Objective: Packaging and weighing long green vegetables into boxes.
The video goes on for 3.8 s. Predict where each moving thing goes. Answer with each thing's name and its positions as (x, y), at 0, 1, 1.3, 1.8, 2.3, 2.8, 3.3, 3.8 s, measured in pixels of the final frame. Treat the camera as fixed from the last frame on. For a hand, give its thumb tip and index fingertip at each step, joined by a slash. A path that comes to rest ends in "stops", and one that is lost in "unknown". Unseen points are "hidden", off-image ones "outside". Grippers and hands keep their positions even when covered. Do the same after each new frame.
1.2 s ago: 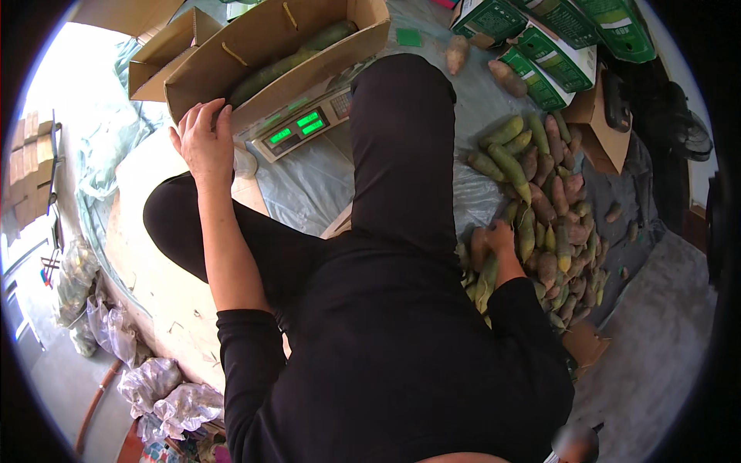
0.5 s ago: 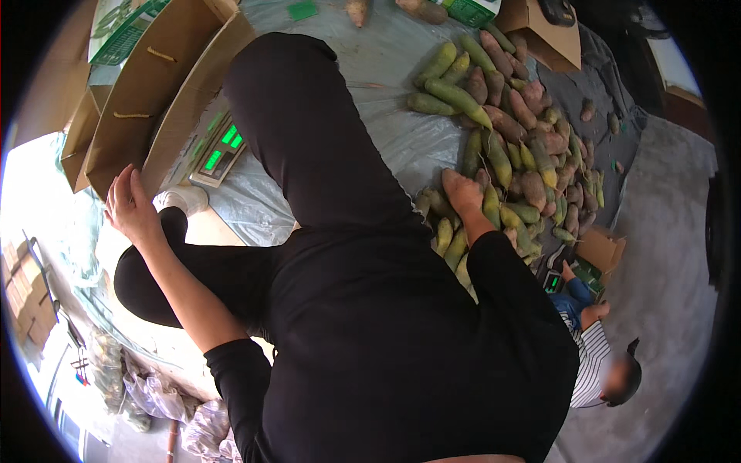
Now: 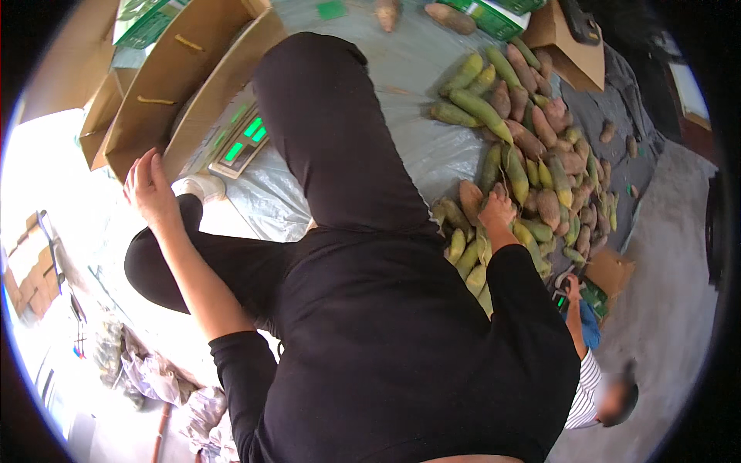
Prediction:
long green vegetable: (500, 194) (452, 150) (394, 3) (208, 63) stops
left hand: (156, 157)/(153, 152) (169, 152)/(164, 150) (168, 155)/(163, 153) (166, 153)/(161, 151) (165, 156)/(159, 153) (159, 157)/(152, 151) (143, 175)/(116, 180) (124, 184)/(110, 184)
right hand: (483, 215)/(494, 192) (456, 153)/(466, 128) (430, 23)/outside (337, 2)/outside (422, 153)/(423, 149) (418, 154)/(417, 159) (414, 146)/(411, 143) outside

